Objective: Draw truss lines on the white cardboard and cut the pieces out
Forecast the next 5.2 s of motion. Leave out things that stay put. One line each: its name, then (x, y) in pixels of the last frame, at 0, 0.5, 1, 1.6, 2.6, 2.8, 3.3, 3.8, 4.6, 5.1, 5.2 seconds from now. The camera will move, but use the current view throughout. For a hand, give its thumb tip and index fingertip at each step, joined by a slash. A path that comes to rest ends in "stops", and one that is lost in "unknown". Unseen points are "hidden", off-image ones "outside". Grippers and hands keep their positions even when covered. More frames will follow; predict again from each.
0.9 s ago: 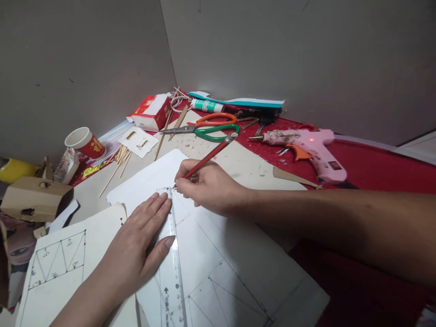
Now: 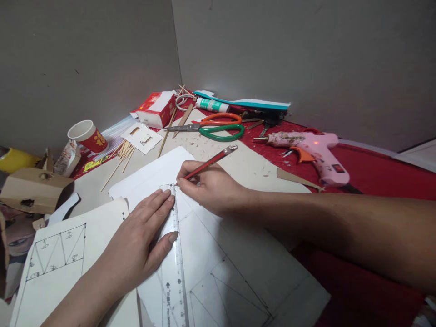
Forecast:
red and black pencil: (206, 164) (206, 165) (206, 166) (205, 172) (206, 178) (206, 179) (206, 184) (208, 186) (209, 188) (213, 175) (213, 171)
right hand: (181, 181)/(184, 187) (181, 185)/(182, 189) (183, 190)/(184, 194) (182, 196)/(185, 202) (184, 205)/(188, 210) (184, 207)/(190, 212) (186, 211)/(192, 217) (186, 211)/(189, 218) (188, 213)/(190, 220) (187, 207)/(188, 210) (186, 205)/(186, 207)

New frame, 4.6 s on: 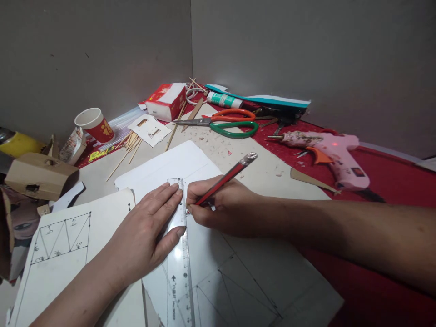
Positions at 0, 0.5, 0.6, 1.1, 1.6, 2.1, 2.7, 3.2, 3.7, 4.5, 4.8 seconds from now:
red and black pencil: (221, 183) (227, 169) (227, 165) (231, 160) (230, 163) (239, 159) (251, 167) (252, 171) (256, 182) (245, 208) (243, 209)
clear plastic ruler: (178, 251) (178, 251) (178, 251) (173, 254) (175, 253) (173, 259) (167, 269) (172, 263) (179, 255) (218, 244) (216, 243)
left hand: (181, 228)/(185, 195) (180, 228)/(185, 194) (179, 228)/(183, 194) (173, 229)/(176, 195) (174, 228)/(179, 195) (167, 229)/(174, 202) (151, 223)/(162, 223) (139, 215)/(155, 217) (142, 212)/(150, 200) (208, 286)/(187, 225) (214, 316)/(199, 237)
right hand: (197, 207)/(200, 214) (197, 201)/(198, 204) (196, 199)/(197, 201) (195, 182)/(197, 183) (191, 181)/(193, 183) (192, 171)/(191, 172) (193, 161)/(185, 164) (195, 164)/(185, 166) (196, 169)/(182, 168) (190, 182)/(179, 179) (190, 184)/(179, 181)

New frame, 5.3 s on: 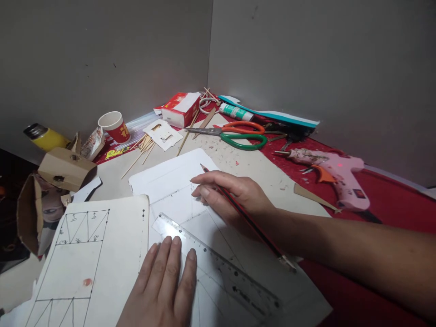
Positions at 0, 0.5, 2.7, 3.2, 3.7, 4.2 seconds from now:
red and black pencil: (246, 216) (244, 217) (248, 213) (252, 201) (249, 188) hidden
clear plastic ruler: (210, 261) (198, 255) (174, 244) (201, 217) (207, 218) hidden
left hand: (183, 293)/(193, 253) (202, 300)/(189, 236) unknown
right hand: (201, 190)/(190, 186) (201, 192)/(190, 188) (192, 201)/(190, 194) (188, 197)/(183, 195) (191, 180)/(188, 180) unknown

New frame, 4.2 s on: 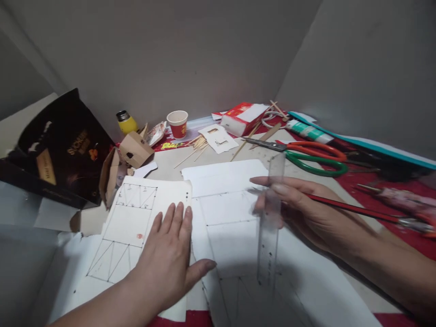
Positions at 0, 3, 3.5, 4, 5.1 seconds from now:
red and black pencil: hidden (338, 218) (351, 212) (349, 213) (321, 218)
left hand: (207, 261)/(189, 212) (198, 222)/(200, 203) (198, 219)/(190, 201) (197, 217)/(188, 203) (193, 214)/(186, 199)

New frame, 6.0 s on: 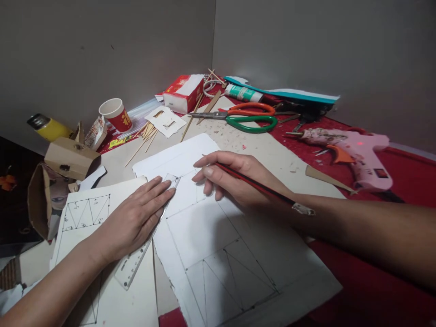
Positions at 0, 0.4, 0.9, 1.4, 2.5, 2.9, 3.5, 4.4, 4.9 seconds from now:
clear plastic ruler: (145, 232) (147, 232) (144, 243) (143, 249) (141, 249) (124, 231) (125, 226) (130, 227) (129, 225)
left hand: (159, 212)/(177, 191) (161, 210)/(177, 188) (158, 216)/(170, 190) (158, 219)/(169, 194) (149, 239)/(148, 232) (140, 219)/(148, 206) (147, 218)/(157, 200) stops
right hand: (201, 170)/(194, 170) (201, 171)/(194, 171) (199, 172)/(193, 171) (196, 175)/(192, 173) (197, 181)/(184, 185) (197, 179)/(184, 183) (196, 180)/(185, 184) (196, 179)/(185, 185) (195, 176)/(187, 188)

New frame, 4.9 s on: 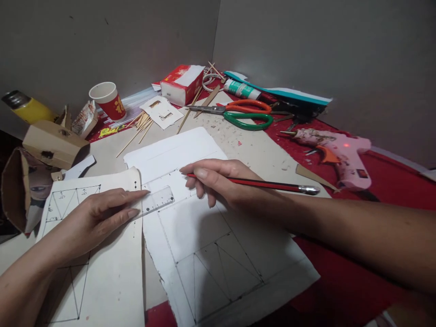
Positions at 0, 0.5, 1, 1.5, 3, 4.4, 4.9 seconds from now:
red and black pencil: (252, 183) (253, 183) (253, 183) (252, 184) (232, 210) (245, 174) (248, 164)
clear plastic ruler: (118, 217) (117, 218) (116, 219) (116, 218) (118, 218) (120, 225) (153, 235)
left hand: (137, 212)/(149, 194) (137, 213)/(147, 195) (139, 212)/(149, 196) (137, 213)/(149, 197) (139, 212)/(149, 196) (138, 196)/(136, 174) (155, 212)/(151, 187)
right hand: (191, 168)/(181, 181) (190, 169)/(183, 185) (189, 170)/(182, 185) (190, 170)/(182, 183) (186, 210)/(182, 213) (192, 167)/(184, 167) (196, 151)/(191, 160)

